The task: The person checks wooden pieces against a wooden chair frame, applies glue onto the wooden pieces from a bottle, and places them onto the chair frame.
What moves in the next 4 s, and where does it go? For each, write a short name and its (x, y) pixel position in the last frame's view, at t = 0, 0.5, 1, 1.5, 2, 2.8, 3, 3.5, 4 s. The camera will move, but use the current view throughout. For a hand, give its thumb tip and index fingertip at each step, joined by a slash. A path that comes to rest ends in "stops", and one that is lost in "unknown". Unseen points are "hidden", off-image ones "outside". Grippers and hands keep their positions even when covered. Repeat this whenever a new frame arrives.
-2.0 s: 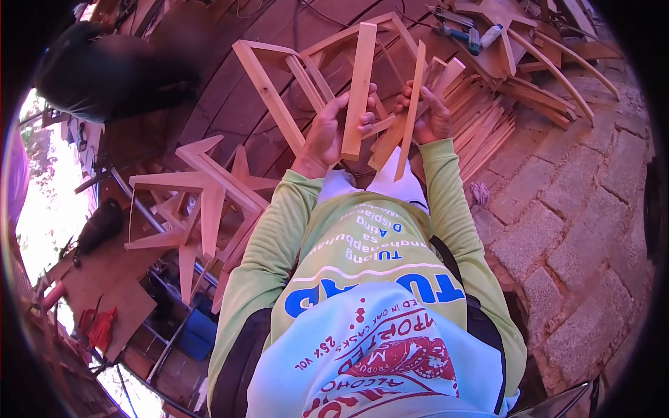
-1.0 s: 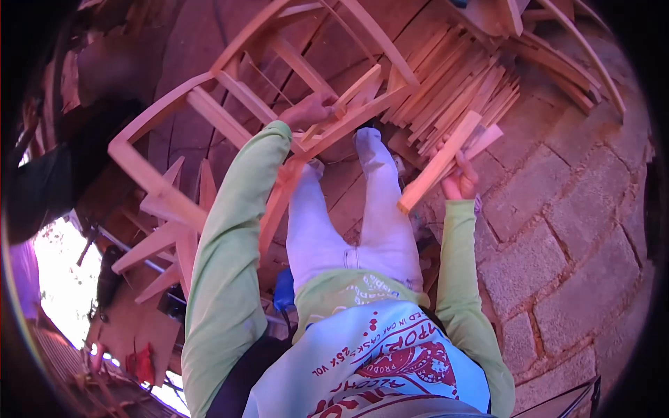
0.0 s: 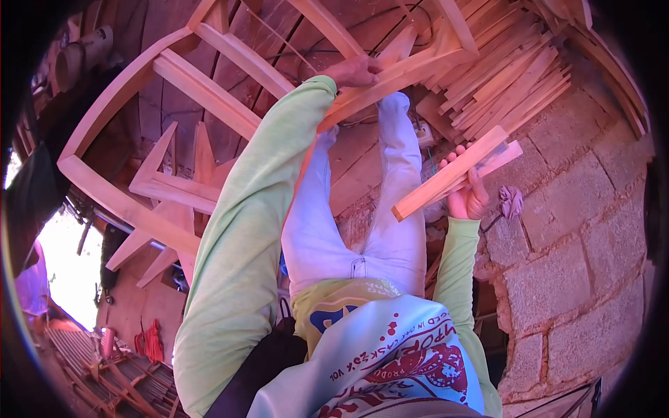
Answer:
short wooden slat: (364, 91) (381, 92) (385, 87) (383, 92) stops
short wooden slat: (450, 173) (471, 159) (461, 137) (466, 113) (462, 74) (359, 31) (310, 44) (279, 42) (334, 33)
short wooden slat with dark streak: hidden (472, 172) (465, 147) (474, 125) (472, 90) (379, 27) (334, 33) (315, 34) (380, 52)
short pale wooden slat: (478, 172) (494, 169) (483, 147) (489, 130) (492, 87) (400, 43) (351, 27) (338, 35) (401, 44)
left hand: (375, 80)/(380, 73) (381, 106)/(382, 87) (397, 98)/(393, 79) (439, 119)/(444, 114) (424, 79)/(433, 80) (368, 68)/(352, 54) (278, 107)/(270, 98) (278, 157)/(276, 144) (330, 112)/(327, 83)
right hand: (474, 170)/(469, 145) (495, 166)/(490, 138) (481, 139)/(476, 119) (493, 118)/(480, 91) (488, 77)/(469, 51) (364, 42)/(364, 37) (306, 32)/(310, 31) (290, 12)/(275, 17) (352, 60)/(327, 37)

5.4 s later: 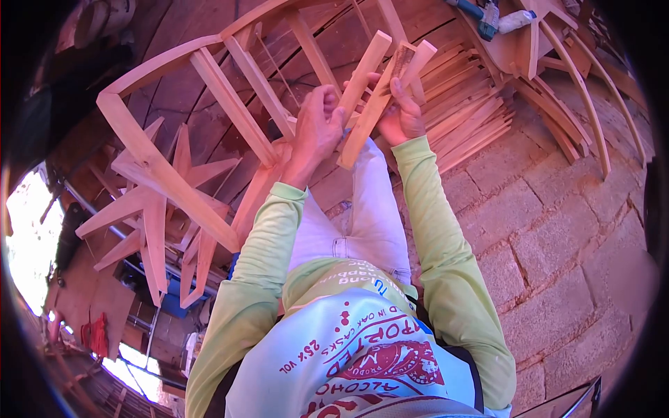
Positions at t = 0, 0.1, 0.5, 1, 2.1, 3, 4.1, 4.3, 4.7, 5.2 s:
short wooden slat: (361, 80) (362, 80) (368, 68) (406, 121) (405, 122) (397, 73) (417, 114) (428, 138) (435, 161) (436, 154)
short wooden slat with dark streak: (377, 103) (375, 104) (378, 86) (310, 41) (295, 9) hidden outside stops
short pale wooden slat: (406, 80) (407, 81) (405, 81) (430, 122) (423, 118) (426, 74) (361, 44) (371, 39) (383, 32) (386, 35)
left hand: (344, 107)/(335, 92) (345, 106)/(335, 88) (379, 113)/(359, 101) (294, 30)/(301, 30) (295, 1)/(290, 1) (353, 14)/(359, 20) (365, 59)/(357, 55) (369, 45)/(373, 47) (390, 36)/(386, 32) (392, 37)/(389, 33)
right hand: (400, 78)/(370, 74) (400, 78)/(372, 75) (407, 84)/(384, 76) (452, 117)/(426, 108) (445, 115)/(423, 111) (442, 70)/(415, 62) (437, 99)/(425, 98) (441, 123)/(434, 124) (449, 149)/(442, 147) (450, 143)/(444, 140)

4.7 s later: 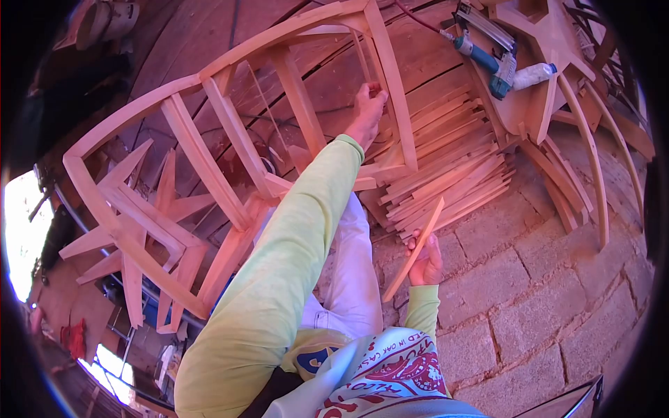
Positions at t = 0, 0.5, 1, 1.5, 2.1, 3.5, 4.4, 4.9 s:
wooden chair frame: (228, 146) (228, 146) (228, 146) (228, 146) (228, 146) (228, 146) (233, 151) (234, 163)
short wooden slat: (415, 249) (416, 245) (415, 244) (418, 244) (421, 244) (263, 148) (247, 142) (245, 144)
short pale wooden slat: (377, 89) (380, 92) (381, 93) (382, 95) (379, 84) (400, 91) stops
left hand: (386, 92)/(383, 86) (388, 93)/(385, 87) (387, 93)/(386, 87) (388, 93)/(386, 87) (388, 95)/(383, 90) (110, 239)/(95, 222) (110, 238)/(108, 215) (109, 237)/(110, 215)
right hand: (433, 237)/(426, 233) (435, 234)/(429, 229) (434, 235)/(428, 229) (437, 235)/(430, 229) (437, 237)/(435, 230) (270, 142)/(260, 130) (245, 134)/(247, 125) (244, 133)/(246, 125)

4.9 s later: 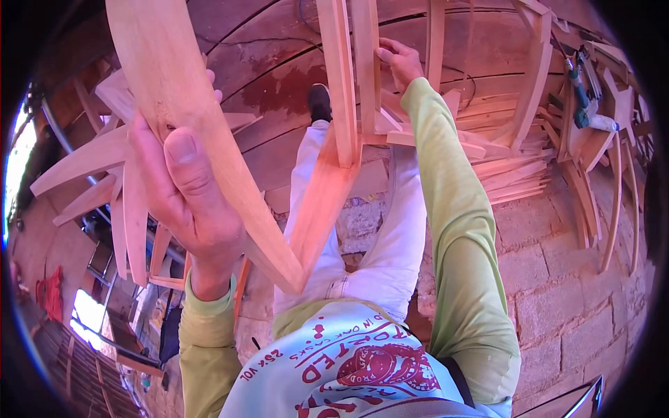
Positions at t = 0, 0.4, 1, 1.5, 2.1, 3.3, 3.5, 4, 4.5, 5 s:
wooden chair frame: (352, 78) (350, 69) (364, 54) (360, 51) (386, 38) (428, 5) (427, 3) (429, 1) outside outside
short wooden slat: (368, 61) (373, 59) (500, 214) (526, 212) (533, 105) (559, 186) (533, 248) (512, 307) (552, 302) (578, 240)
left hand: (164, 137)/(169, 79) (169, 134)/(169, 84) (245, 108)/(199, 68) (263, 51)/(227, 66) outside unknown
right hand: (376, 48)/(375, 40) (377, 47)/(376, 39) (500, 222)/(500, 205) (535, 212)/(529, 202) (543, 96)/(530, 99) (572, 185)/(563, 173) (544, 250)/(540, 235) (519, 314)/(520, 302) (553, 310)/(557, 295) (579, 252)/(578, 229)

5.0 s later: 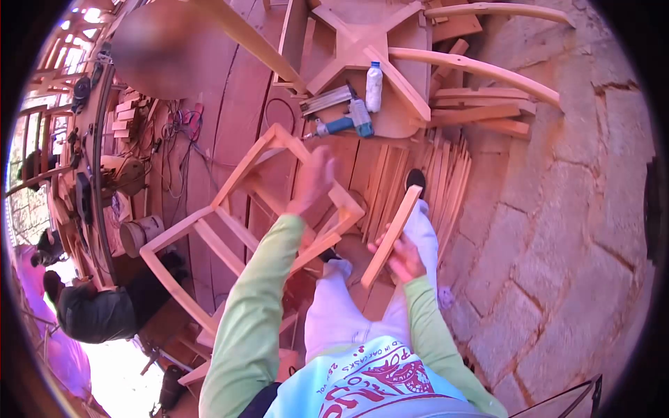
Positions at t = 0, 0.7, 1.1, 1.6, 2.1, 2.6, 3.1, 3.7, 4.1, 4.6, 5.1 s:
white glue bottle with blue cap: (374, 88) (373, 89) (308, 235) (226, 357) (212, 358) (219, 369) (226, 371) (228, 371) (224, 374) (218, 375) (218, 363)
short wooden slat: (391, 236) (424, 198) (393, 301) (256, 415) (250, 408) outside outside outside outside outside (198, 406)
left hand: (334, 162)/(328, 151) (381, 98)/(367, 88) (310, 264)/(303, 226) (224, 377)/(219, 348) (210, 379)/(201, 353) (216, 386)/(206, 364) (225, 386)/(213, 367) (228, 387)/(218, 367) (225, 389)/(215, 370) (220, 390)/(208, 373) (218, 379)/(207, 358)
right hand: (399, 242)/(390, 226) (409, 239)/(398, 228) (380, 255)/(369, 229) (293, 336)/(277, 321) (288, 331)/(271, 317) (279, 341)/(262, 328) (261, 349)/(247, 336) (246, 352)/(224, 327) (240, 361)/(217, 338) (235, 353)/(214, 334) (233, 341)/(211, 317)

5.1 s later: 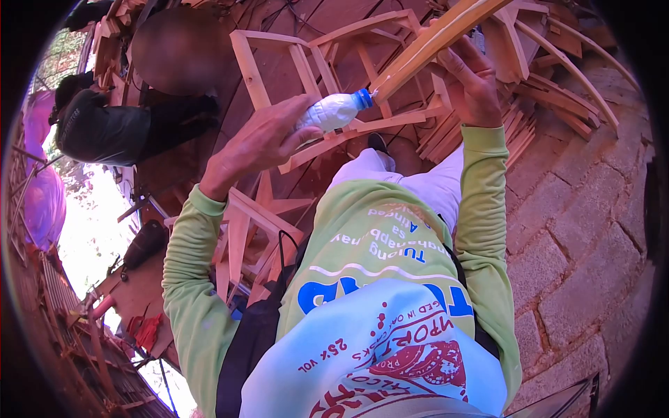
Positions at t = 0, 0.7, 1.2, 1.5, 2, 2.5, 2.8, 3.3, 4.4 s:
white glue bottle with blue cap: (332, 113) (331, 100) (331, 100) (311, 101) (277, 117) (319, 124) (323, 129) (318, 120) (308, 95)
short wooden slat: (387, 122) (387, 122) (387, 122) (387, 122) (387, 122) (387, 122) (387, 122) (387, 122) (376, 87)
short wooden slat: (432, 44) (411, 44) (407, 23) (400, 34) (329, 48) (319, 68) (318, 78) (324, 69) hidden
left hand: (319, 133)/(320, 102) (315, 123)/(318, 88) (316, 121)/(317, 89) (300, 128)/(298, 92) (289, 129)/(274, 105) (329, 133)/(315, 119) (332, 137)/(320, 125) (328, 127)/(316, 115) (302, 113)/(311, 85)
right hand: (446, 51)/(436, 23) (412, 64)/(401, 39) (399, 57)/(393, 32) (404, 58)/(391, 39) (364, 68)/(356, 67) (335, 82)/(332, 82) (332, 84)/(335, 84) (386, 131)/(389, 137) (376, 118)/(368, 96)

